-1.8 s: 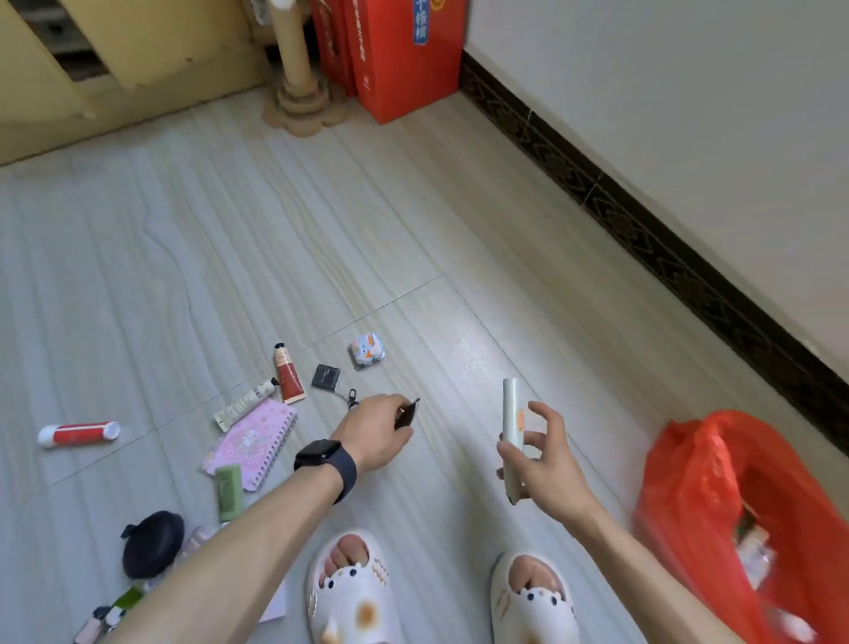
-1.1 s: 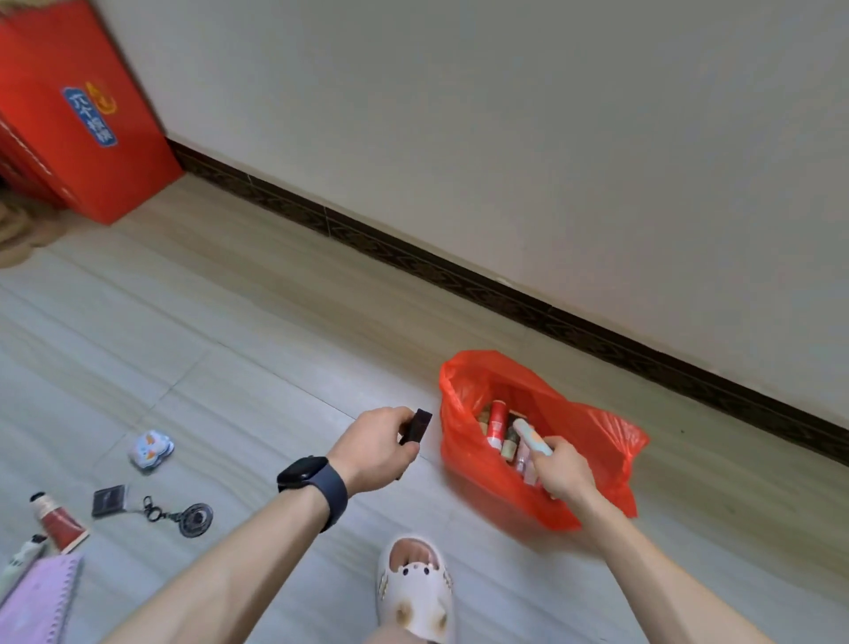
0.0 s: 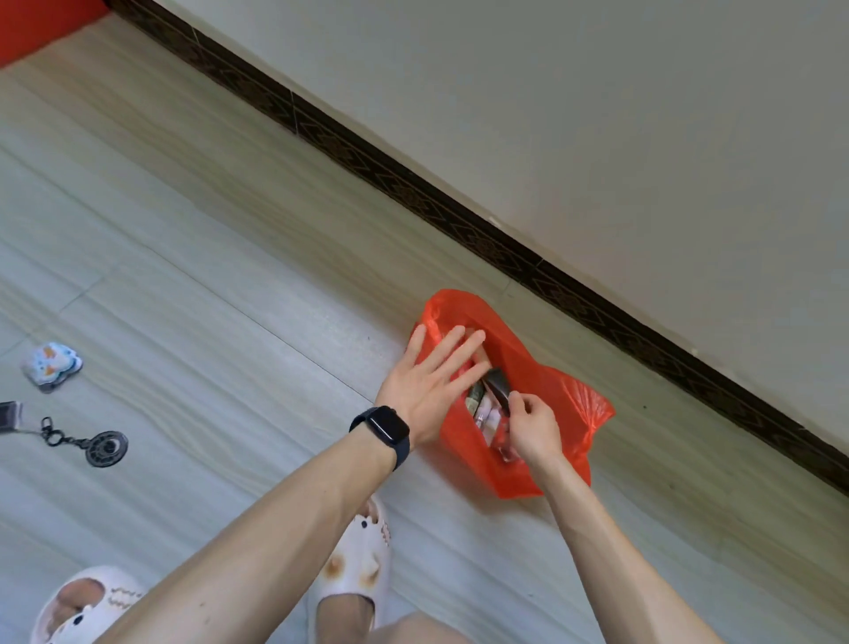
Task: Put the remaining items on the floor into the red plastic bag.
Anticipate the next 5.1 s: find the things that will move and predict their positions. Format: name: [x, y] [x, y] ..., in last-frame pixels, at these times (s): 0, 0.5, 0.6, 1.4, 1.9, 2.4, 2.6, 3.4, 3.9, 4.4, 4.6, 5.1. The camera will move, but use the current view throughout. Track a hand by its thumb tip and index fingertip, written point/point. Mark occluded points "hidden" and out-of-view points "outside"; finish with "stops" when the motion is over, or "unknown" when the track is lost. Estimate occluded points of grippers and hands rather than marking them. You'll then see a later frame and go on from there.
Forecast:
small blue patterned case: [52, 364] [52, 364] [52, 364] [52, 364] [155, 385] [229, 373] [348, 383] [470, 399] stops
dark keychain with round and square charms: [56, 434] [56, 434] [56, 434] [56, 434] [113, 444] [120, 467] [117, 403] [343, 368] [509, 397] [466, 368] stops
left hand: [441, 395]/[484, 354] [314, 390]/[323, 353] [197, 394]/[207, 365] [56, 434]/outside [122, 457]/[79, 427] [99, 451]/[88, 440] [130, 417]/[114, 405] [379, 378]/[365, 363] [384, 396]/[389, 361] [410, 394]/[434, 347] [364, 395]/[387, 345] outside
right hand: [514, 392]/[500, 399] [415, 388]/[398, 354] [352, 394]/[326, 360] [40, 371]/outside [166, 401]/[139, 394] [212, 372]/[209, 367] [345, 378]/[337, 372] [330, 415]/[331, 391] [514, 385]/[508, 405] [486, 384]/[486, 371] [451, 381]/[445, 364] outside

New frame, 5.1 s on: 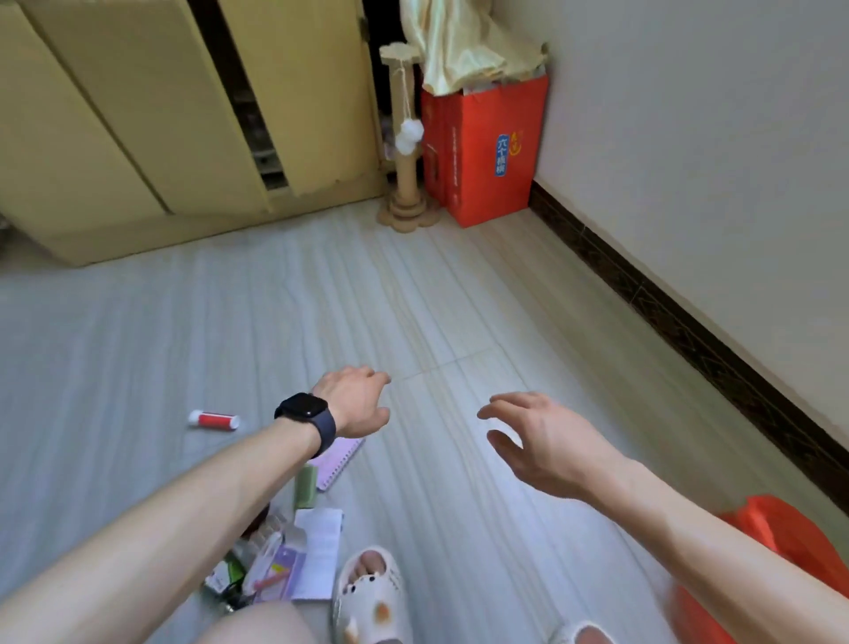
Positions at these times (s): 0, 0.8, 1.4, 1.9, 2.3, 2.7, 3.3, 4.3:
red hand cream tube: [362, 401] [362, 396] [451, 403] [721, 549] outside outside hidden hidden
pink spiral notebook: [337, 459] [343, 444] [392, 442] [543, 429] [723, 553] [750, 634] [803, 643] hidden
left hand: [385, 404]/[385, 377] [348, 462]/[326, 424] [402, 441]/[379, 415] [558, 451]/[541, 391] [756, 595]/[734, 509] outside/[780, 589] [744, 569]/[795, 550] [258, 523]/[246, 499]
right hand: [491, 427]/[478, 409] [367, 429]/[357, 413] [455, 428]/[448, 425] [694, 578]/[699, 566] outside outside/[791, 643] outside [384, 478]/[374, 455]

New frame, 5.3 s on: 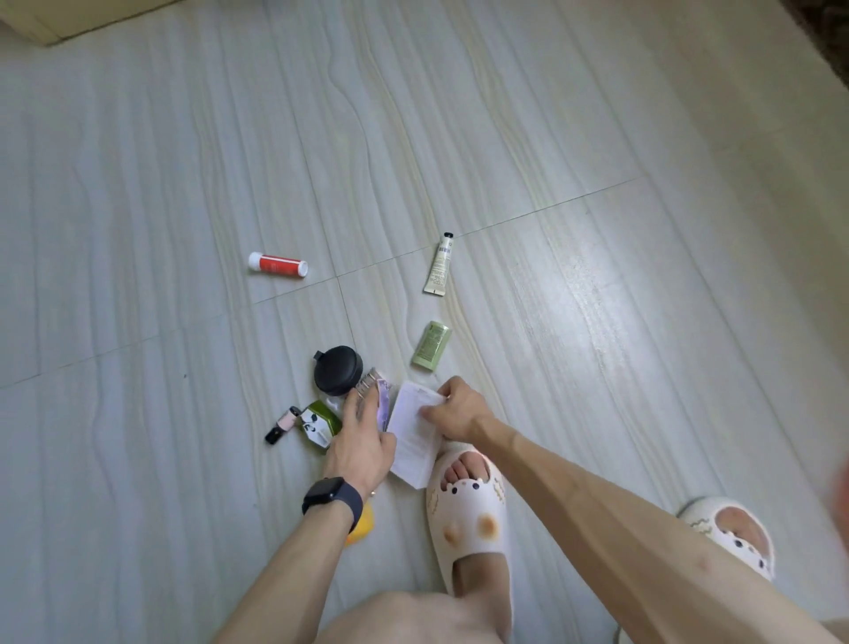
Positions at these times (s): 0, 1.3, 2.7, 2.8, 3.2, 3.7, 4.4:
folded white paper leaflet: [415, 433] outside outside stops
purple carton: [381, 402] outside outside outside outside outside hidden
left hand: [384, 433]/[373, 387] outside outside outside outside outside [430, 309]/[430, 268]
right hand: [424, 408]/[440, 398] outside outside outside outside outside [690, 278]/[648, 227]

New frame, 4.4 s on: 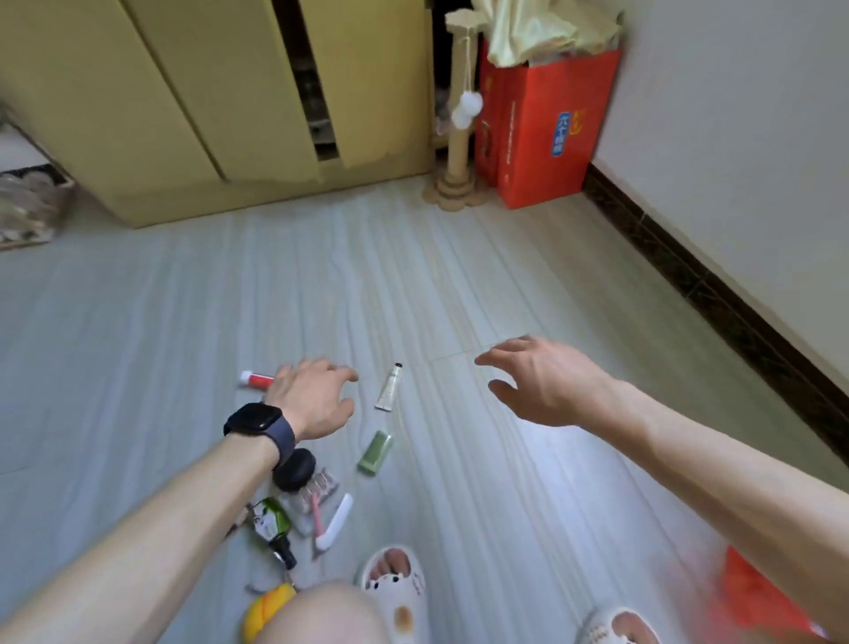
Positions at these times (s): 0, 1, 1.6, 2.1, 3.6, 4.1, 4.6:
small light green container: [375, 451] [378, 452] [527, 396] [723, 524] hidden hidden hidden
pale green cream tube with black cap: [389, 388] [407, 417] [610, 439] outside hidden hidden hidden
left hand: [351, 396]/[358, 373] [378, 461]/[377, 439] [530, 410]/[542, 381] [734, 550]/[746, 512] [596, 444]/[600, 413] [311, 472]/[313, 442] [306, 506]/[305, 486]
right hand: [489, 377]/[473, 351] [435, 428]/[430, 420] [619, 463]/[618, 423] outside [721, 515]/[702, 484] [422, 466]/[403, 444] [345, 562]/[318, 539]

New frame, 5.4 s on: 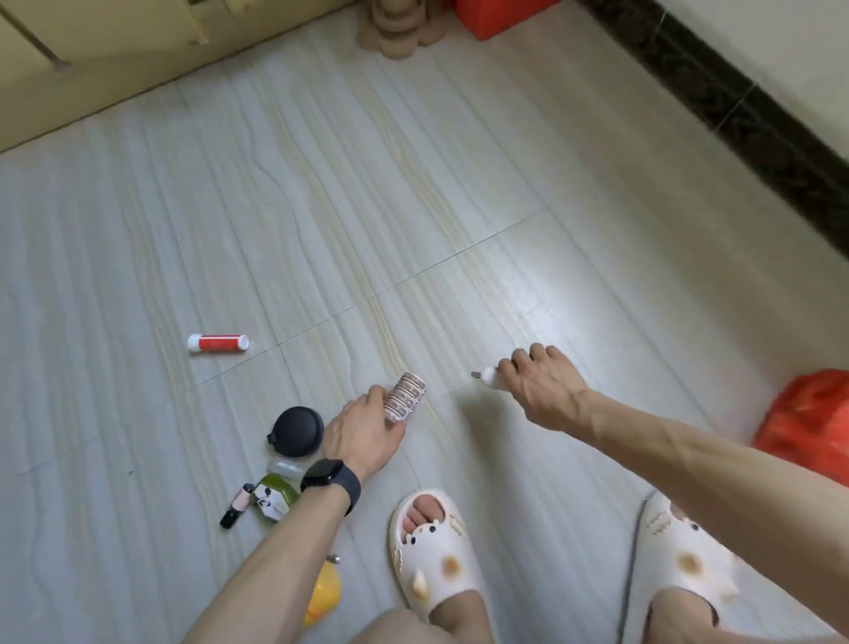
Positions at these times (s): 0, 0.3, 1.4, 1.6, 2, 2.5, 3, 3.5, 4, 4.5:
beige ribbed hair clip: [403, 397] [557, 319] outside outside outside outside stops
white and pink folding tool: [492, 377] [670, 325] outside stops
red plastic bag: [807, 425] [807, 425] [807, 425] [807, 425] [807, 425] outside outside stops
left hand: [401, 414]/[386, 396] [561, 339]/[548, 302] outside outside outside/[822, 382] outside outside [545, 336]/[532, 283] [274, 474]/[258, 435] [303, 485]/[258, 461]
right hand: [531, 385]/[517, 367] [704, 352]/[699, 319] outside outside outside [806, 547]/[822, 543] outside [756, 359]/[715, 313] [404, 429]/[384, 397] [319, 462]/[271, 432]

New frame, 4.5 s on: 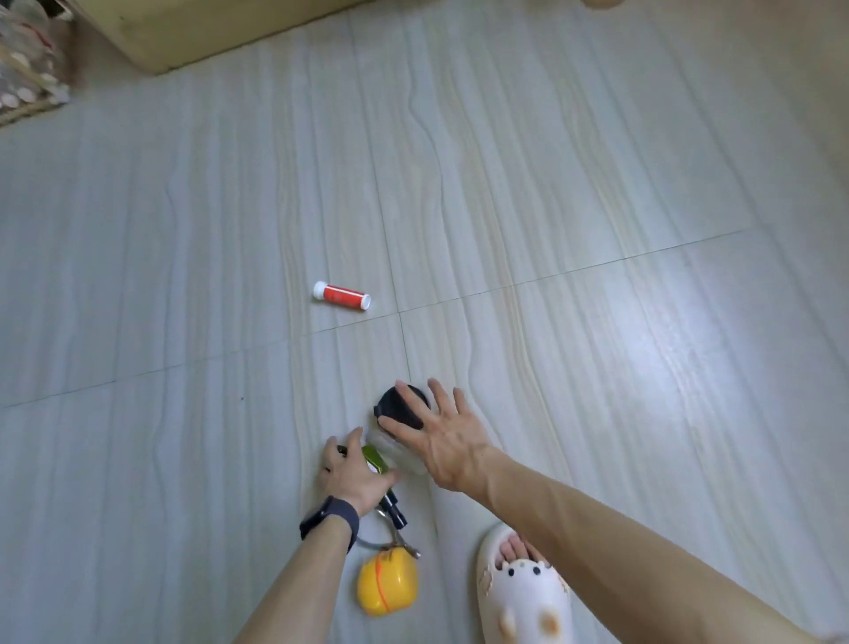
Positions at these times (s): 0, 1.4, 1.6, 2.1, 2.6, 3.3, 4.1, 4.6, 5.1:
round black zip case: [401, 408] outside outside outside outside outside stops
green bottle with panda label: [375, 467] outside outside outside outside outside hidden hidden hidden
clear plastic tube case: [485, 387] [485, 387] [485, 387] [485, 387] [485, 387] [485, 387] [485, 387] [483, 385] [652, 410]
metal cuticle nippers: [391, 538] [391, 538] [391, 538] [391, 538] [391, 538] [391, 538] [391, 538] [391, 538] [500, 495]
left hand: [397, 470]/[356, 428] outside outside outside outside outside [407, 502]/[388, 436] [456, 493]/[425, 445] [474, 481]/[482, 476]
right hand: [423, 456]/[383, 410] outside outside outside outside outside [583, 438]/[555, 382] [507, 432]/[485, 402] [684, 448]/[667, 447]

